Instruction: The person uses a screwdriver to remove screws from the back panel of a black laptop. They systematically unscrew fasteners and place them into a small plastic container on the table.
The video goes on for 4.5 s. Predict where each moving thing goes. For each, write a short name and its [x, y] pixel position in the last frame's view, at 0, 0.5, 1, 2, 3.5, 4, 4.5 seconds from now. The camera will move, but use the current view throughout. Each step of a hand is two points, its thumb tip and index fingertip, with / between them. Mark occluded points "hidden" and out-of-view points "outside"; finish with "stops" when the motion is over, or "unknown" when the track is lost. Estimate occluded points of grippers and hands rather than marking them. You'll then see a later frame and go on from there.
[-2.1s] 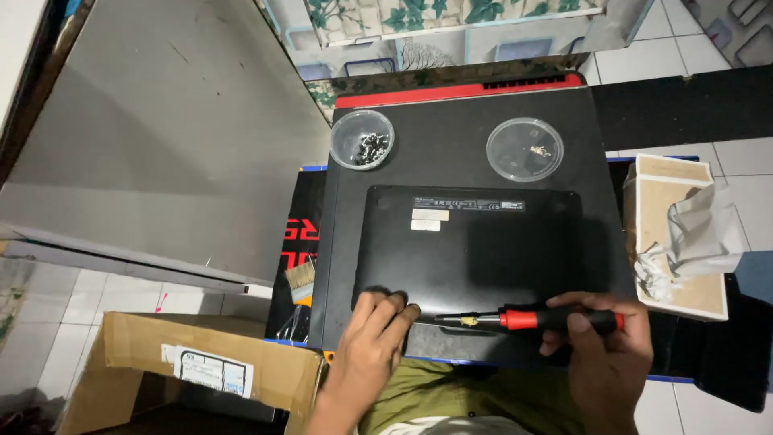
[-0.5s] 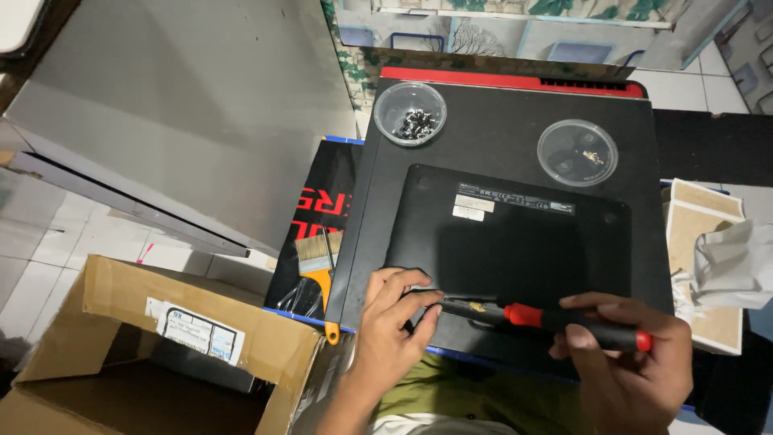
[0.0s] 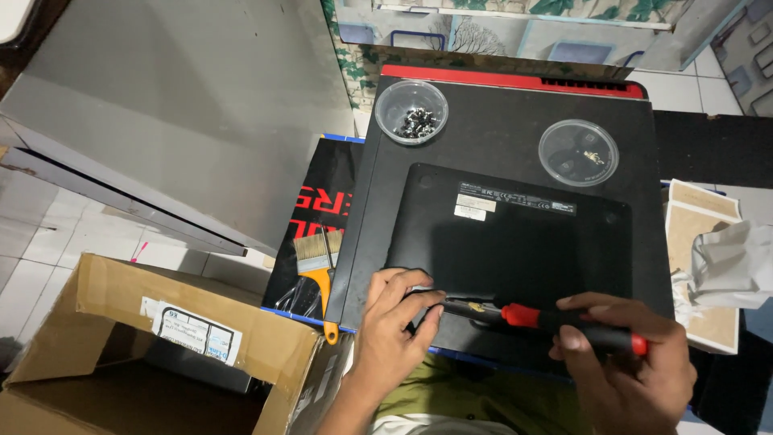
red and black screwdriver: [531, 318] [495, 303] [468, 268] [505, 268] [505, 278] [529, 253] [526, 250]
right hand: [562, 321]/[602, 319] [512, 325]/[518, 288] [478, 272]/[468, 194] [555, 264]/[520, 228] [529, 279]/[523, 247] [564, 229]/[570, 194] [550, 222]/[550, 192]

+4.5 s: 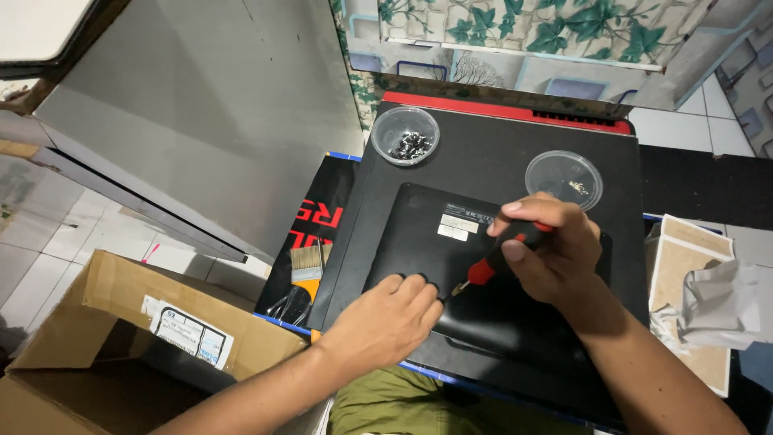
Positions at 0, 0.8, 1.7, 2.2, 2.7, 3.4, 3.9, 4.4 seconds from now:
red and black screwdriver: [487, 267] [492, 264] [503, 236] [499, 235] [471, 228] [395, 265] [353, 270] [338, 271]
left hand: [424, 314]/[417, 319] [417, 316]/[425, 312] [447, 269]/[448, 273] [455, 275]/[456, 272] [350, 289]/[357, 280] [357, 305]/[363, 302] [355, 304]/[360, 301] [349, 304]/[357, 293]
right hand: [509, 241]/[511, 213] [504, 239]/[506, 210] [540, 193]/[541, 167] [533, 190]/[534, 165] [510, 200]/[523, 165] [413, 262]/[420, 223] [355, 284]/[338, 241] [335, 284]/[320, 258]

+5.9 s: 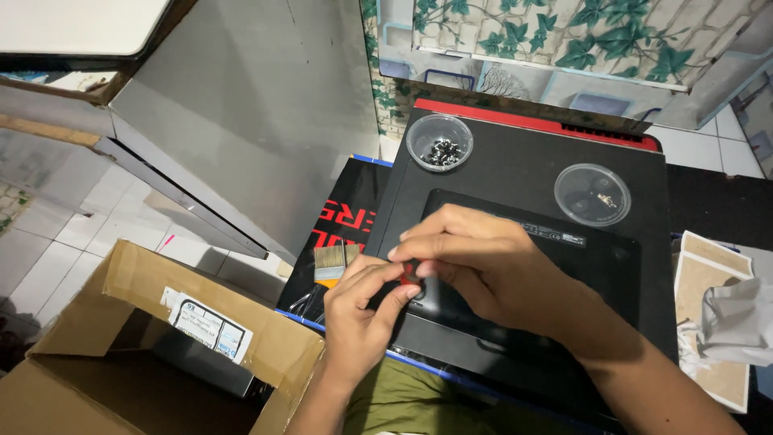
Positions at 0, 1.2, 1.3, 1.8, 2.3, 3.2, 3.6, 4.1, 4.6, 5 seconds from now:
red and black screwdriver: [408, 274] [424, 300] [428, 305] [434, 320] [420, 323] [425, 316] [427, 313] [423, 305] [424, 309] [429, 312]
black laptop: [516, 282] [514, 265] stops
left hand: [416, 285]/[406, 270] [427, 348]/[425, 286] [424, 342]/[426, 301] [428, 350]/[426, 292] [431, 352]/[421, 302] [423, 345]/[424, 295] [422, 348]/[424, 298] [426, 351]/[418, 293] [427, 349]/[426, 312] [421, 324]/[420, 322]
right hand: [430, 266]/[395, 257] [410, 327]/[407, 278] [415, 328]/[412, 288] [420, 339]/[419, 316] [393, 334]/[412, 324] [397, 336]/[396, 324] [418, 321]/[417, 327] [428, 300]/[421, 321] [439, 286]/[429, 314] [432, 316]/[397, 313]

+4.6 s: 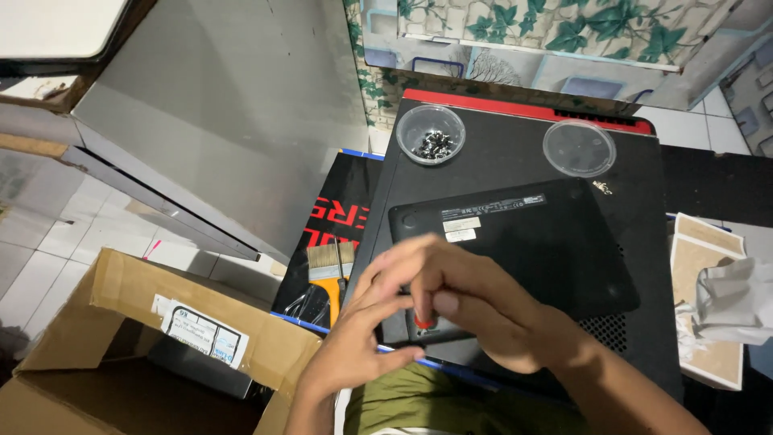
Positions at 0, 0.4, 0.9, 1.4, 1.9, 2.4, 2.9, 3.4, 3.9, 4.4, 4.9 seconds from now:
red and black screwdriver: [425, 319] [431, 325] [437, 323] [436, 325] [435, 328] [434, 331] [435, 311] [441, 313] [445, 305] [443, 314] [448, 309]
left hand: [428, 351]/[425, 312] [421, 328]/[419, 325] [421, 340]/[417, 324] [433, 342]/[434, 319] [398, 308]/[413, 294] [397, 313]/[408, 291] [402, 323]/[413, 313] [406, 324]/[418, 318] [409, 327]/[417, 322] [411, 327]/[418, 316] [409, 329]/[421, 325]
right hand: [440, 296]/[430, 323] [435, 331]/[397, 326] [410, 333]/[401, 311] [430, 357]/[380, 301] [431, 320]/[392, 295] [445, 308]/[403, 323] [427, 320]/[409, 296] [446, 316]/[408, 294] [459, 317]/[415, 287] [453, 327]/[418, 294] [454, 313]/[414, 280]

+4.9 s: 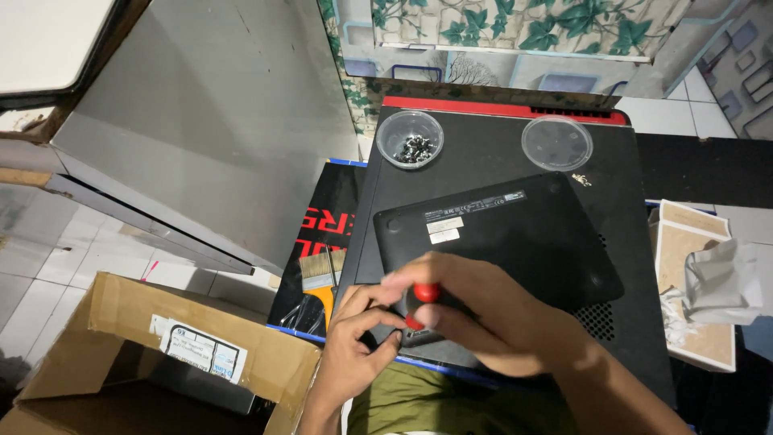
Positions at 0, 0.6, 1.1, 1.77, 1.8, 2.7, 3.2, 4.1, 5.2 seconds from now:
red and black screwdriver: [419, 309] [419, 309] [420, 311] [433, 317] [432, 317] [461, 307] [479, 295] stops
left hand: [397, 332]/[408, 328] [396, 333]/[405, 329] [396, 335]/[410, 327] [403, 338]/[411, 336] [404, 339]/[411, 336] [406, 337]/[411, 336] [418, 342]/[410, 336] [430, 319]/[435, 315] [433, 321]/[437, 317]
right hand: [424, 312]/[386, 283] [406, 340]/[404, 302] [414, 314]/[423, 312] [446, 324]/[420, 287] [450, 326]/[423, 291] [484, 304]/[493, 269] [509, 285]/[530, 253] [507, 269]/[524, 247] [506, 277]/[526, 251]

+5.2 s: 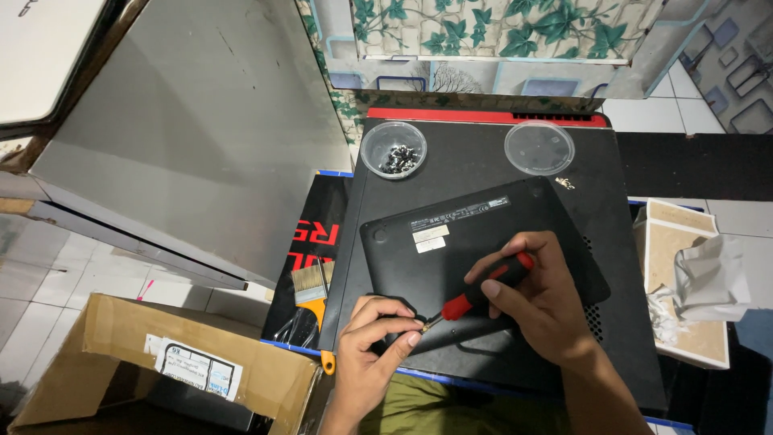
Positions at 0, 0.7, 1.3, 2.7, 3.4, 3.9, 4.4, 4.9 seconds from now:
red and black screwdriver: [465, 302] [464, 304] [461, 300] [674, 319] [647, 376] [676, 381] [598, 357] [586, 364]
black laptop: [482, 262] [482, 262] [482, 262] [475, 265] [474, 281] [467, 287] stops
left hand: [419, 331]/[424, 327] [414, 330]/[425, 327] [417, 332]/[416, 326] [426, 361]/[395, 299] [397, 307]/[386, 268] [424, 353]/[433, 347] [492, 381]/[503, 355] [492, 384]/[501, 354]
right hand: [489, 284]/[507, 257] [491, 287]/[506, 258] [490, 282]/[509, 255] [749, 275]/[682, 275] [664, 308]/[599, 318] [754, 377]/[675, 358] [641, 368]/[638, 327] [592, 373]/[582, 355]

